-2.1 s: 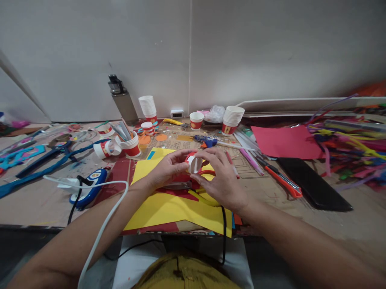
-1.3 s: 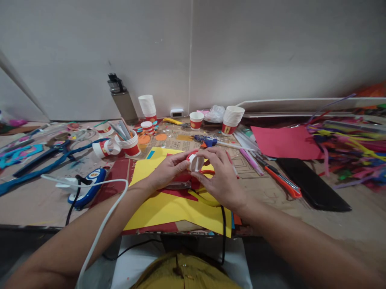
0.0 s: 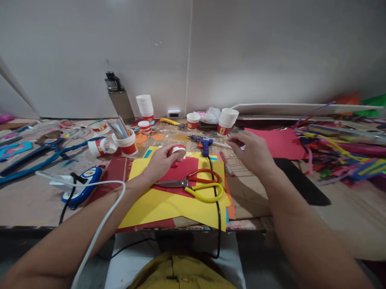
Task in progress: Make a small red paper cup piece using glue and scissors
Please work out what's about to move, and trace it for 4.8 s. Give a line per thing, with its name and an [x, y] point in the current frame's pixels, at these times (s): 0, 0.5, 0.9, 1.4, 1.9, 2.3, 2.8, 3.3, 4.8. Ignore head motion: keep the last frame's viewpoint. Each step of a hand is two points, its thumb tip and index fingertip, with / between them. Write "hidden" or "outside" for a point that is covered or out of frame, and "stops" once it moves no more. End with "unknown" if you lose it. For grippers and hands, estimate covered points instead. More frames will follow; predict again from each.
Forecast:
small red and white paper cup piece: [179, 152] [175, 150] [174, 147] [171, 142] [164, 137] [174, 146] [183, 151] [186, 162] [189, 158]
translucent pen with red ends: [227, 165] [227, 165] [226, 161] [230, 152] [230, 152] [214, 145] [195, 149] [196, 169] [210, 153]
left hand: [183, 152]/[183, 148] [178, 150]/[179, 144] [177, 148]/[178, 142] [169, 140]/[170, 136] [163, 134]/[161, 130] [177, 144]/[171, 139] [187, 154]/[182, 149] [184, 149]/[189, 159] [187, 170]/[193, 144]
right hand: [230, 142]/[227, 142] [229, 161]/[223, 164] [236, 160]/[234, 162] [220, 153]/[222, 153] [217, 151]/[218, 152] [207, 141]/[205, 150] [194, 149]/[193, 152] [195, 157]/[187, 159] [199, 153]/[199, 157]

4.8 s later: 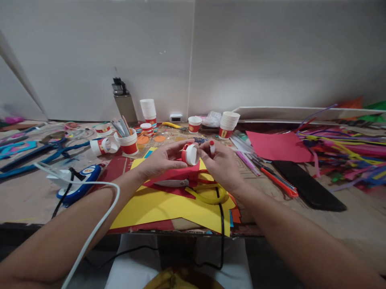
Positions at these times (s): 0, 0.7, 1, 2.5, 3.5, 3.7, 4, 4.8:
translucent pen with red ends: [211, 148] [206, 153] [205, 153] [204, 157] [201, 159] [201, 157] [210, 147] [225, 148]
left hand: [188, 167]/[194, 141] [192, 169]/[198, 141] [192, 171]/[197, 143] [199, 161]/[197, 147] [194, 158]/[196, 148] [191, 157]/[193, 144] [190, 154]/[188, 148] [185, 162]/[193, 152]
right hand: [200, 150]/[201, 154] [201, 152]/[206, 156] [202, 153]/[207, 156] [200, 158]/[203, 160] [196, 159]/[200, 162] [193, 159]/[196, 159] [205, 144]/[198, 155] [204, 147]/[203, 151]

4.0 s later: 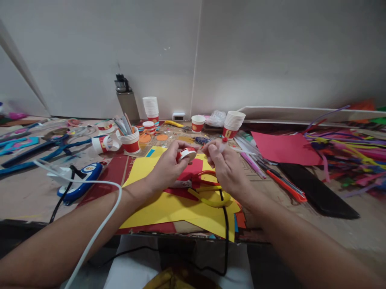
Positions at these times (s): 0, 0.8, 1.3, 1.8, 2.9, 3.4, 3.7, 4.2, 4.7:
small red and white paper cup piece: [188, 155] [188, 158] [189, 158] [189, 159] [190, 160] [190, 161] [190, 162] [189, 164] [190, 165]
translucent pen with red ends: [216, 148] [232, 149] [230, 150] [229, 151] [229, 152] [229, 152] [230, 155] [223, 161] [220, 162]
left hand: [194, 155]/[192, 148] [189, 162]/[197, 152] [185, 164]/[198, 153] [186, 165]/[198, 154] [187, 166]/[200, 155] [186, 166]/[199, 155] [187, 167]/[199, 157] stops
right hand: [210, 144]/[203, 155] [210, 148]/[208, 152] [208, 149]/[206, 154] [207, 151]/[205, 155] [206, 151]/[205, 157] [205, 153]/[206, 160] [205, 155]/[204, 158] [200, 160]/[199, 162] [199, 161]/[198, 163]

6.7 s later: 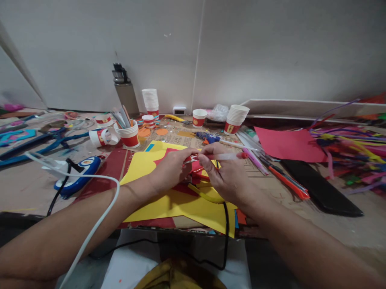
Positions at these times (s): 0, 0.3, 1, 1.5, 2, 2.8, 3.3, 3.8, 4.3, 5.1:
small red and white paper cup piece: [191, 160] [187, 155] [179, 150] [178, 145] [185, 146] [189, 143] [191, 139] stops
translucent pen with red ends: [221, 157] [227, 161] [232, 153] stops
left hand: [190, 164]/[202, 156] [186, 160]/[196, 149] [184, 151]/[186, 142] [182, 145]/[186, 138] [180, 139]/[191, 133] [186, 139]/[193, 132] [186, 146]/[191, 123] [184, 143]/[191, 122] [186, 144]/[194, 123] [189, 144]/[193, 123]
right hand: [199, 156]/[200, 159] [208, 150]/[201, 146] [232, 161]/[228, 155] [192, 143]/[191, 130] [185, 157]/[187, 135] [189, 152]/[189, 133] [190, 150]/[195, 122] stops

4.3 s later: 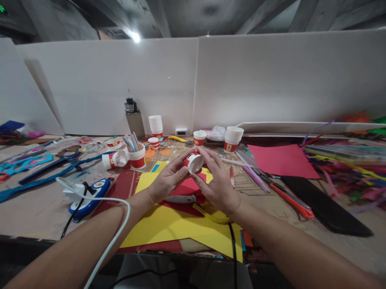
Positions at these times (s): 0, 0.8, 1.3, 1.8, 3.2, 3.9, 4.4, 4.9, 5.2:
small red and white paper cup piece: [195, 163] [194, 162] [193, 163] [187, 161] [189, 169] [193, 174] stops
translucent pen with red ends: [232, 173] [232, 173] [232, 173] [232, 173] [231, 178] [230, 165] [231, 171] stops
left hand: [189, 167]/[194, 149] [191, 167]/[194, 148] [194, 169]/[195, 152] [187, 162]/[185, 153] [189, 166]/[186, 162] [192, 176]/[189, 169] [193, 178]/[189, 170] [191, 178]/[199, 168] [191, 178]/[197, 168]
right hand: [193, 172]/[197, 147] [195, 171]/[197, 146] [196, 173]/[195, 149] [189, 171]/[197, 154] [235, 177]/[234, 180] [219, 166]/[214, 167] [212, 169]/[212, 170] [212, 170]/[209, 172] [212, 170]/[208, 172]

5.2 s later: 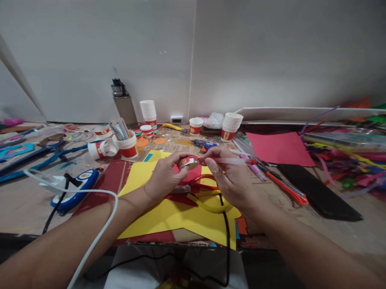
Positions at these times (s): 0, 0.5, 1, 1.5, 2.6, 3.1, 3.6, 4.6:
left hand: [185, 167]/[193, 156] [184, 168]/[194, 157] [184, 167]/[194, 157] [184, 168]/[194, 158] [184, 169]/[197, 159] [186, 169]/[197, 160] [186, 169]/[197, 160] [189, 159]/[186, 151]
right hand: [208, 158]/[204, 160] [207, 161]/[203, 162] [208, 160]/[206, 163] [207, 161]/[206, 165] [205, 165]/[203, 165] [204, 166]/[202, 164] [205, 166]/[202, 166] [240, 164]/[233, 163]

